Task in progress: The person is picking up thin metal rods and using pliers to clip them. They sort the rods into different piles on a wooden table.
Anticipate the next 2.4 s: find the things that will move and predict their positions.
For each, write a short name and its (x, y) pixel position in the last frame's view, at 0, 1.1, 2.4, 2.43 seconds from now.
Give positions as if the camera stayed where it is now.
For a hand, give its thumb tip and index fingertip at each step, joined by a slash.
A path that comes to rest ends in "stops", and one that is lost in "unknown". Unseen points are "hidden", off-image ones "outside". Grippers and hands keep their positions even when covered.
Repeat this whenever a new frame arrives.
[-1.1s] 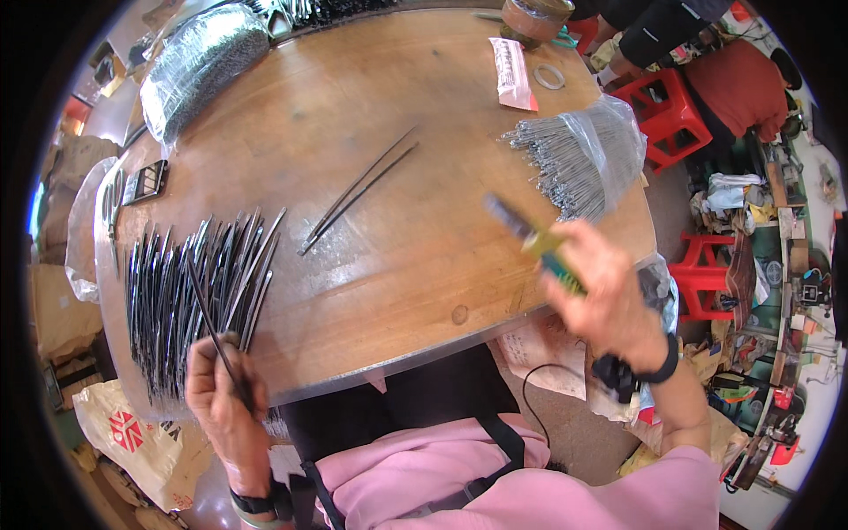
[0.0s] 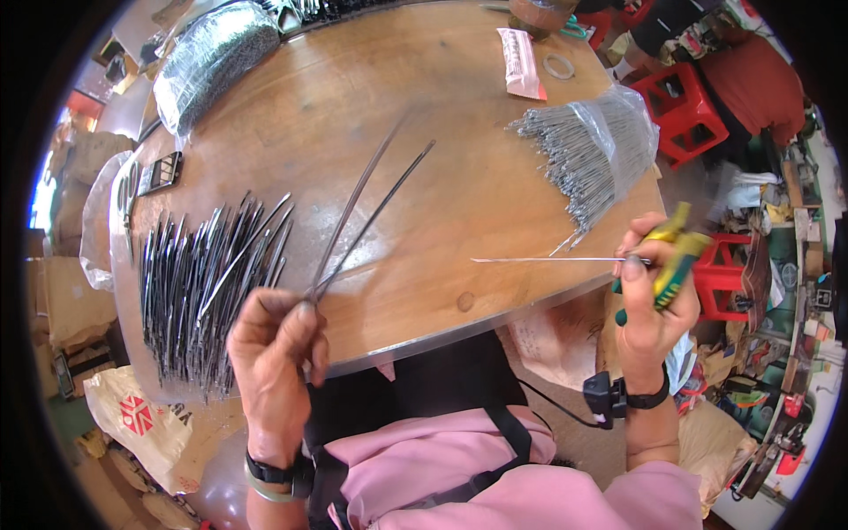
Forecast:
yellow and green pliers: (673, 252) (512, 309) (464, 360) (463, 362)
hinged dark metal rod: (352, 219) (345, 333) (461, 339) (464, 341)
thin silver wire rod: (556, 260) (459, 363) hidden hidden
left hand: (306, 310)/(300, 309) (416, 406)/(416, 405) (392, 364)/(402, 358) (391, 363)/(402, 358)
right hand: (629, 264)/(632, 256) (516, 345)/(512, 320) (480, 399)/(469, 360) (480, 402)/(468, 364)

